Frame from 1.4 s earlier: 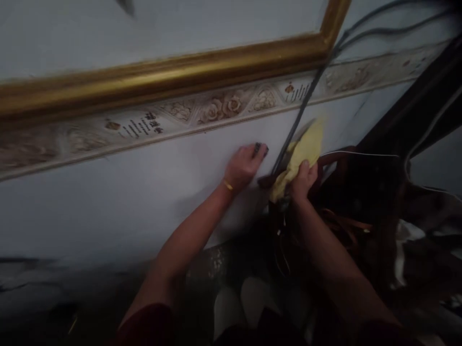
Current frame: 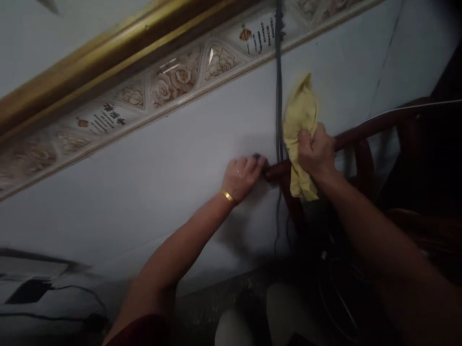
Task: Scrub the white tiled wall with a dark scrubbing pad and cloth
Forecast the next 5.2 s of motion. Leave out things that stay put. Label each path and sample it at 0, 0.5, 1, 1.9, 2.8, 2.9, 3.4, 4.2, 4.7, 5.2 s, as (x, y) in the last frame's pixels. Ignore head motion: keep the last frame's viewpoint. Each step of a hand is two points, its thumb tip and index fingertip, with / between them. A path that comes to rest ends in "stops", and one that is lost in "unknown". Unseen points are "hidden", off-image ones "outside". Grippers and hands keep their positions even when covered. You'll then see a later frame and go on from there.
dark scrubbing pad: (259, 161) (255, 189) (210, 193) (237, 199) (243, 180) (241, 204) (253, 191) (244, 163) (240, 199) hidden
left hand: (250, 174)/(257, 163) (250, 190)/(257, 182) (220, 196)/(221, 188) (236, 198)/(239, 190) (238, 197)/(240, 188) (240, 200)/(243, 194) (251, 195)/(253, 190) (245, 182)/(246, 177) (245, 203)/(246, 188) (246, 202)/(246, 187)

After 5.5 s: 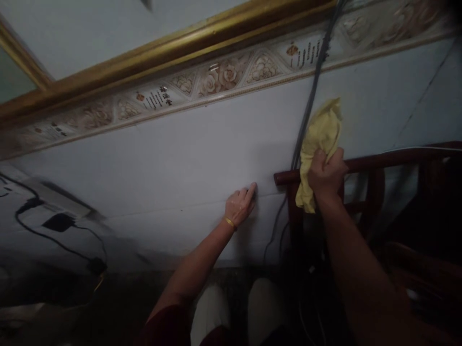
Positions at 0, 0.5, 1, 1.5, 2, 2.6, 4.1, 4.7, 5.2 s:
dark scrubbing pad: hidden hidden hidden hidden (253, 191) (246, 187) (263, 182) (148, 122) (202, 112)
left hand: (250, 199)/(254, 184) (250, 200)/(253, 183) (251, 201)/(254, 184) (251, 203)/(255, 187) (255, 190)/(255, 188) (252, 190)/(252, 186) (265, 176)/(261, 176) (151, 118)/(146, 117) (195, 108)/(194, 107)
right hand: (318, 153)/(322, 159) (317, 152)/(319, 156) (318, 152)/(319, 156) (319, 152)/(319, 156) (318, 153)/(321, 158) (317, 153)/(319, 158) (317, 153)/(319, 158) (311, 158)/(326, 161) (311, 157)/(326, 160)

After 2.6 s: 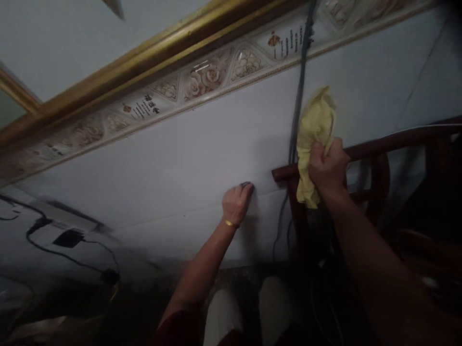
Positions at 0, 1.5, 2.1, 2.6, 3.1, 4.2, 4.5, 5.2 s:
dark scrubbing pad: (246, 186) (263, 180) (140, 133) (192, 117) (199, 114) (195, 120) (173, 129) (152, 161)
yellow cloth: (315, 136) (311, 138) (311, 141) (312, 141) (313, 144) (312, 142) (314, 142) (317, 112)
left hand: (252, 189)/(252, 185) (264, 174)/(261, 174) (142, 129)/(139, 128) (184, 114)/(184, 113) (196, 124)/(200, 119) (185, 121)/(188, 117) (169, 128)/(174, 125) (144, 163)/(145, 159)
right hand: (314, 145)/(317, 150) (314, 145)/(317, 150) (309, 150)/(325, 152) (309, 150)/(325, 151) (309, 150)/(319, 150) (308, 149)/(321, 150) (310, 150)/(318, 149) (313, 128)/(327, 105)

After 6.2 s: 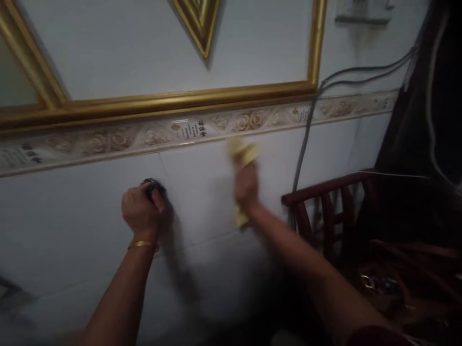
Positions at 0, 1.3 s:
yellow cloth: (243, 163) (231, 218)
right hand: (237, 180)/(229, 166) (237, 225)/(225, 219)

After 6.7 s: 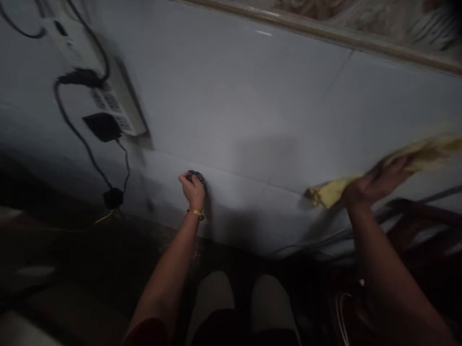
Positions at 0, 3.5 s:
dark scrubbing pad: (195, 178) (246, 191)
yellow cloth: (375, 173) (363, 229)
left hand: (194, 176)/(189, 174) (247, 193)/(240, 185)
right hand: (355, 171)/(377, 155) (358, 227)/(351, 223)

